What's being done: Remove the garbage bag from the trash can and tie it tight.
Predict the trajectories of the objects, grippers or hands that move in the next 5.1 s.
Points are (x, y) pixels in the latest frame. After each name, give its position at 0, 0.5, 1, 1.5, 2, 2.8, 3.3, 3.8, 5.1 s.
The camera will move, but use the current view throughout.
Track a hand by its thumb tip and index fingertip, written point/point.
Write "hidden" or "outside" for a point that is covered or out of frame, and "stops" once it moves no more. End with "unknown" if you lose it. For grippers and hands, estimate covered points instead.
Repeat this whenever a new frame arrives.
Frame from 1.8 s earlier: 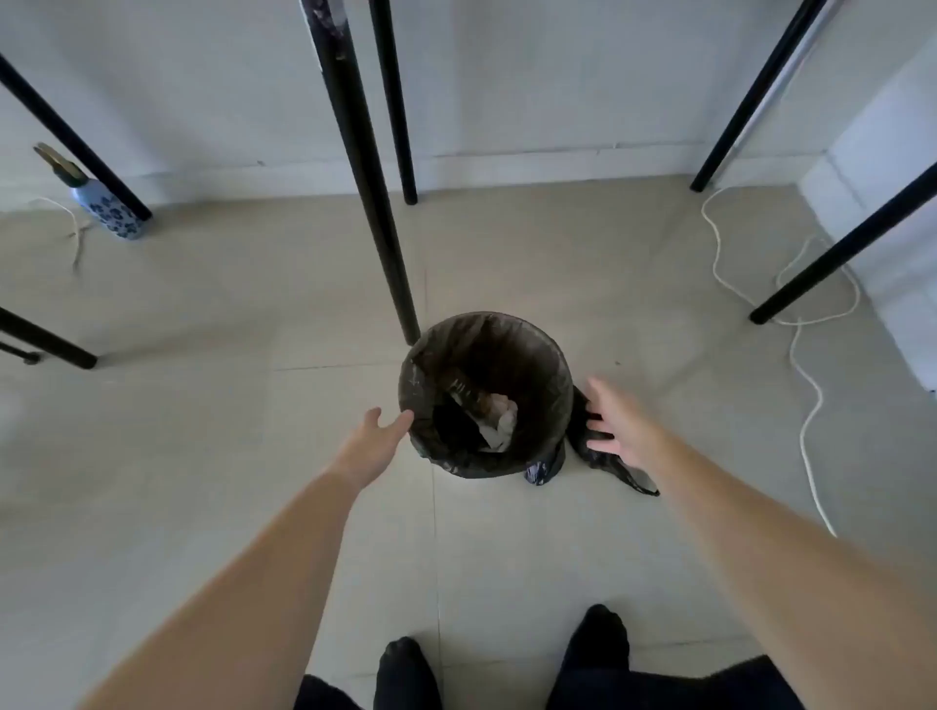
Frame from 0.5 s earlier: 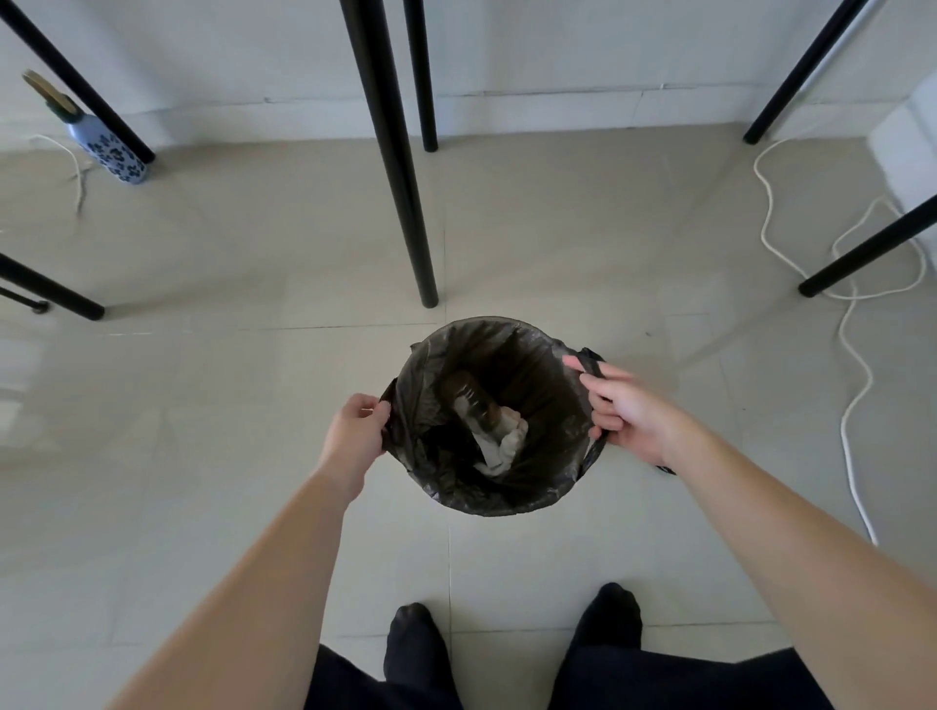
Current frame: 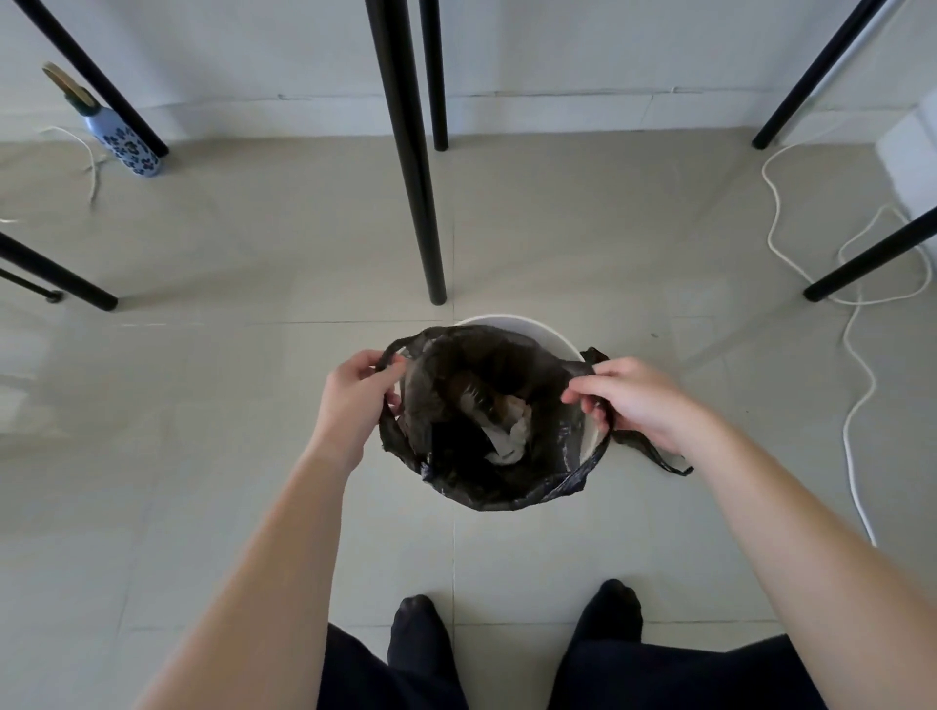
black garbage bag with trash: (490, 419) (493, 427) (495, 407) (486, 381) (481, 377) (516, 443) (512, 448) (503, 436) (493, 401)
left hand: (402, 363)/(404, 368) (368, 359)/(374, 381) (363, 369)/(364, 399) (420, 330)/(432, 341) (399, 254)/(416, 289) (514, 389)/(547, 345) (525, 389)/(531, 364) (489, 377)/(498, 399) (423, 348)/(430, 349)
right hand: (571, 391)/(567, 407) (612, 368)/(606, 372) (617, 327)/(611, 368) (586, 323)/(571, 274) (567, 330)/(539, 298) (536, 377)/(531, 374) (525, 370)/(518, 370) (536, 354)/(547, 366) (592, 346)/(589, 350)

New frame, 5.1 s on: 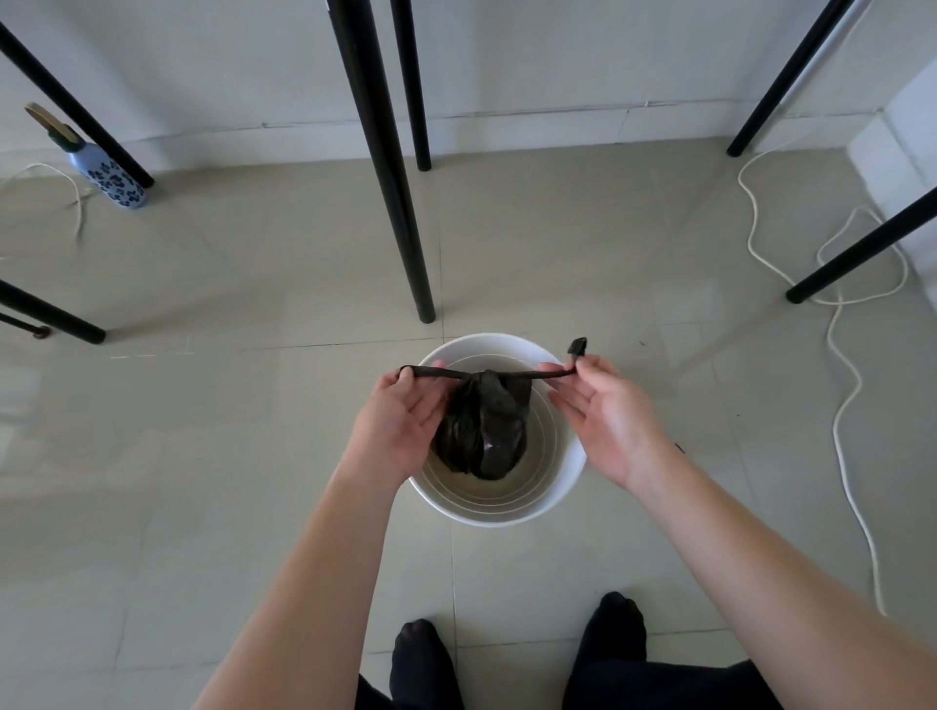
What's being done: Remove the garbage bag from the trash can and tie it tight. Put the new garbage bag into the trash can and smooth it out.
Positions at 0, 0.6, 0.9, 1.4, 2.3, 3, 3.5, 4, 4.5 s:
black garbage bag with trash: (482, 423) (481, 452) (494, 447) (571, 474) hidden (846, 411) (773, 428) (747, 489) (747, 489)
new empty black garbage bag: (671, 415) (671, 415) (671, 415) (671, 415) (671, 415) (671, 415) (671, 415) (671, 415) (621, 401)
left hand: (411, 373)/(417, 373) (474, 452)/(465, 403) (474, 445)/(478, 446) (511, 414)/(524, 402) (405, 450)/(404, 435) (413, 446)/(413, 424) (412, 445)/(410, 423) (407, 446)/(404, 420) (401, 442)/(401, 418)
right hand: (577, 364)/(573, 369) (567, 374)/(549, 380) (495, 457)/(497, 419) (558, 418)/(556, 428) (669, 365)/(676, 377) (765, 421)/(763, 425) (723, 449)/(760, 459) (644, 437)/(666, 429) (598, 447)/(628, 440)

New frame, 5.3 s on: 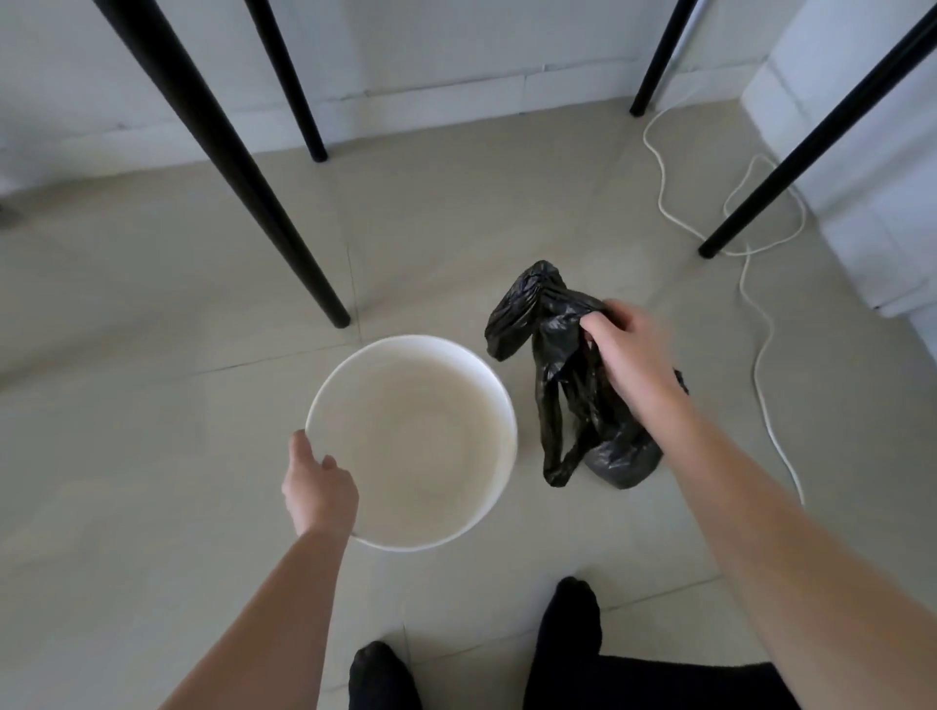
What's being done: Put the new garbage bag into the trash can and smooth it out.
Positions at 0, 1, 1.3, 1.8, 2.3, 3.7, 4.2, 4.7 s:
new empty black garbage bag: (559, 344) hidden hidden outside (167, 659) (277, 556) (303, 491) (287, 534)
round white trash can: (411, 442) (412, 461) stops
left hand: (323, 471)/(317, 441) (316, 336)/(372, 376) (312, 506)/(326, 458) (291, 416)/(285, 432) (332, 449)/(319, 413) (295, 426)/(304, 440) (284, 424)/(302, 403) (253, 411)/(263, 400)
right hand: (586, 320)/(585, 334) (443, 386)/(429, 430) (480, 392)/(475, 414) (360, 447)/(400, 401) (473, 394)/(452, 389) (483, 423)/(499, 436) (534, 403)/(506, 391) (516, 400)/(503, 391)

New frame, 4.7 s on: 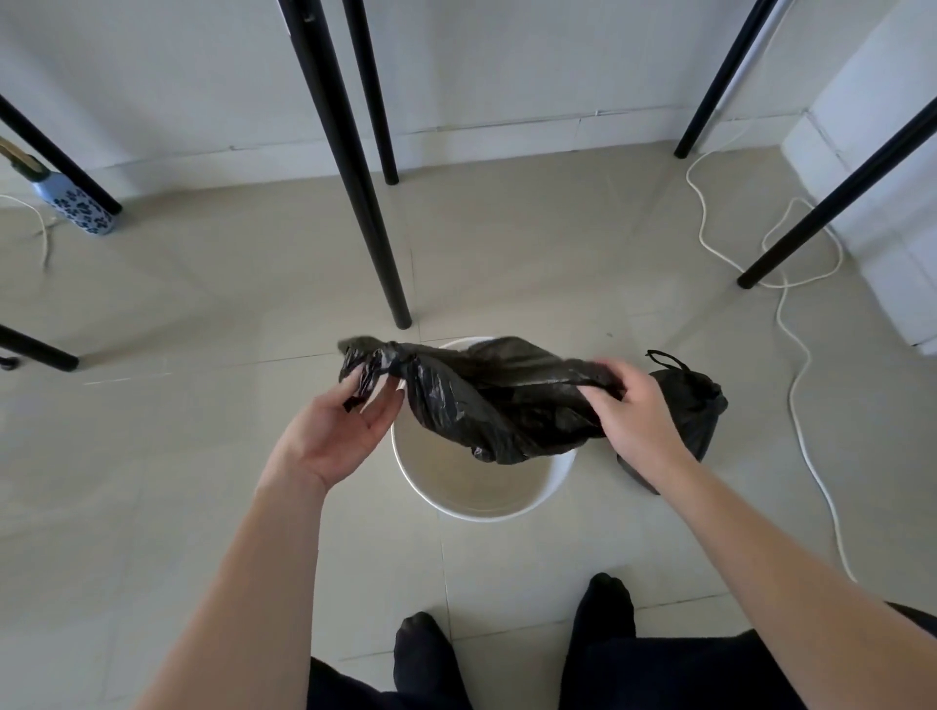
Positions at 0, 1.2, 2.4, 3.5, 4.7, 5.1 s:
new empty black garbage bag: (490, 395) (489, 429) (483, 437) (486, 425) stops
left hand: (367, 374)/(377, 365) (391, 404)/(400, 410) (375, 448)/(389, 437) (386, 373)/(395, 377) (402, 490)/(410, 483) (410, 504)/(411, 483)
right hand: (582, 381)/(572, 373) (600, 418)/(573, 404) (602, 450)/(571, 438) (572, 369)/(565, 382) (573, 439)/(573, 445) (592, 471)/(581, 436)

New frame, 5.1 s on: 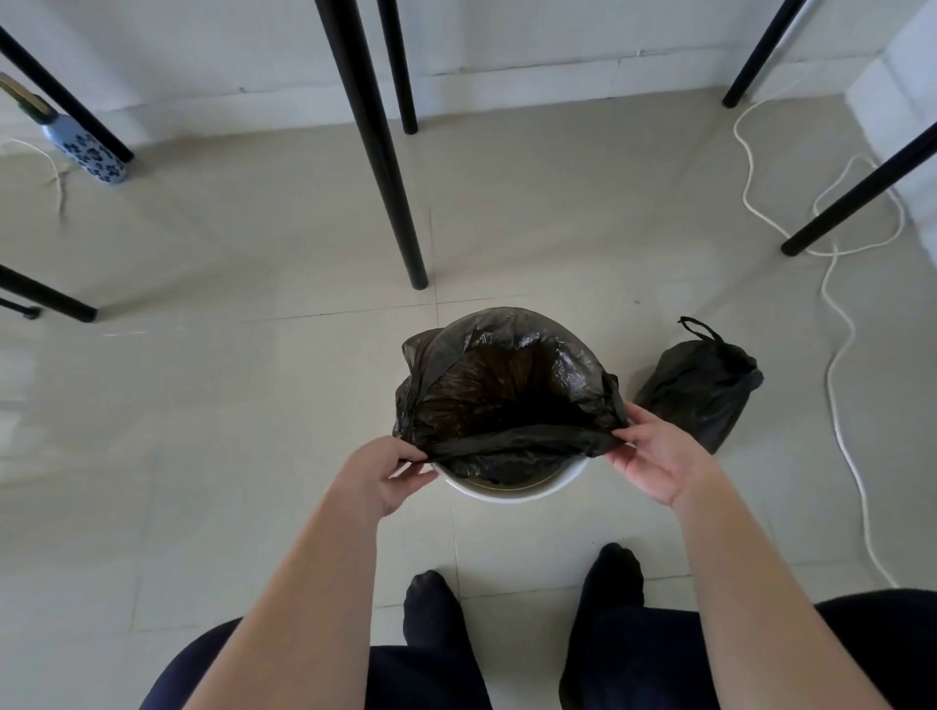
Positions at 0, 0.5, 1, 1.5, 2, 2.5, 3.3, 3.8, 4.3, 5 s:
round white trash can: (508, 405) (508, 405) (508, 405) (508, 405) (501, 394) (495, 398) (489, 382) stops
left hand: (422, 468)/(424, 448) (436, 461)/(440, 450) (430, 482)/(441, 468) (431, 455)/(437, 455) (426, 456)/(433, 455) (432, 456)/(447, 469) (419, 362)/(412, 366) (416, 329)/(405, 350) (453, 415)/(449, 361) (465, 385)/(497, 345)
right hand: (613, 443)/(603, 407) (616, 460)/(597, 440) (605, 453)/(579, 439) (598, 441)/(582, 441) (594, 434)/(569, 422) (580, 404)/(558, 416) (468, 421)/(489, 390) (472, 414)/(471, 395) (516, 401)/(518, 387) (505, 456)/(521, 430)

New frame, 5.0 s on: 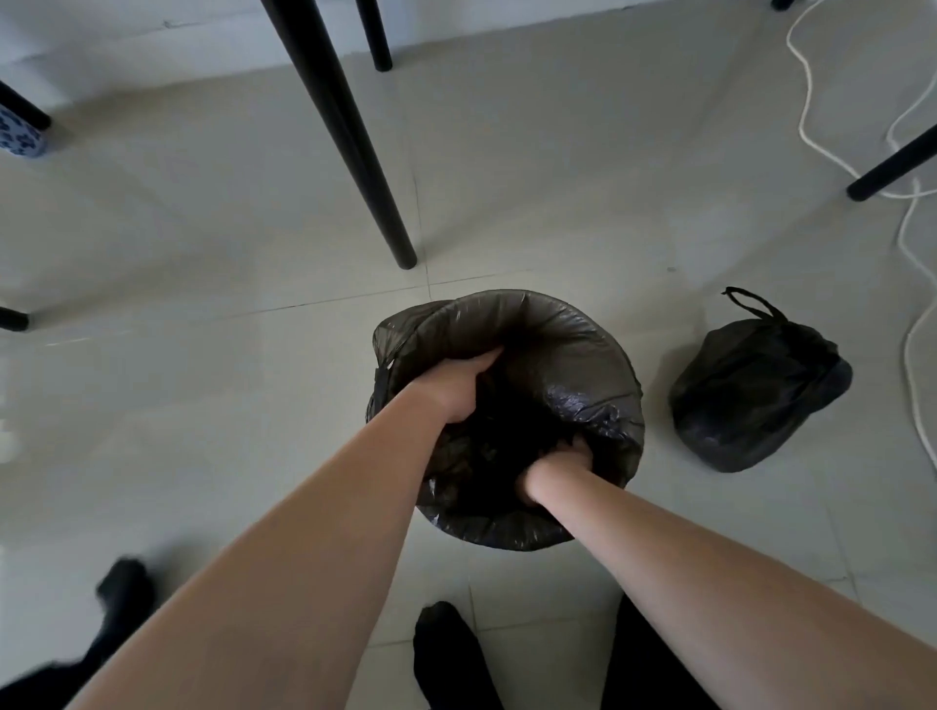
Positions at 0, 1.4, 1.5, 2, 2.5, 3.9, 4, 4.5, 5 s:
new empty black garbage bag: (509, 416) (504, 405) (505, 406) (497, 407) (497, 411) (488, 418) (484, 419) (483, 419) (499, 429)
round white trash can: (512, 419) (512, 419) (512, 419) (512, 419) (512, 419) (488, 419) (484, 420) (483, 420) (496, 428)
left hand: (469, 396)/(506, 342) (470, 473)/(472, 365) (471, 474)/(472, 364) (478, 475)/(456, 407) (454, 394)/(471, 387) (372, 421)/(380, 408) (367, 421)/(378, 405) (380, 412)/(383, 403) (490, 353)/(492, 319)
right hand: (523, 479)/(539, 441) (535, 475)/(547, 405) (533, 471)/(545, 400) (525, 401)/(517, 367) (551, 401)/(521, 404) (599, 402)/(592, 396) (600, 407)/(593, 411) (592, 412)/(584, 411) (739, 418)/(733, 387)

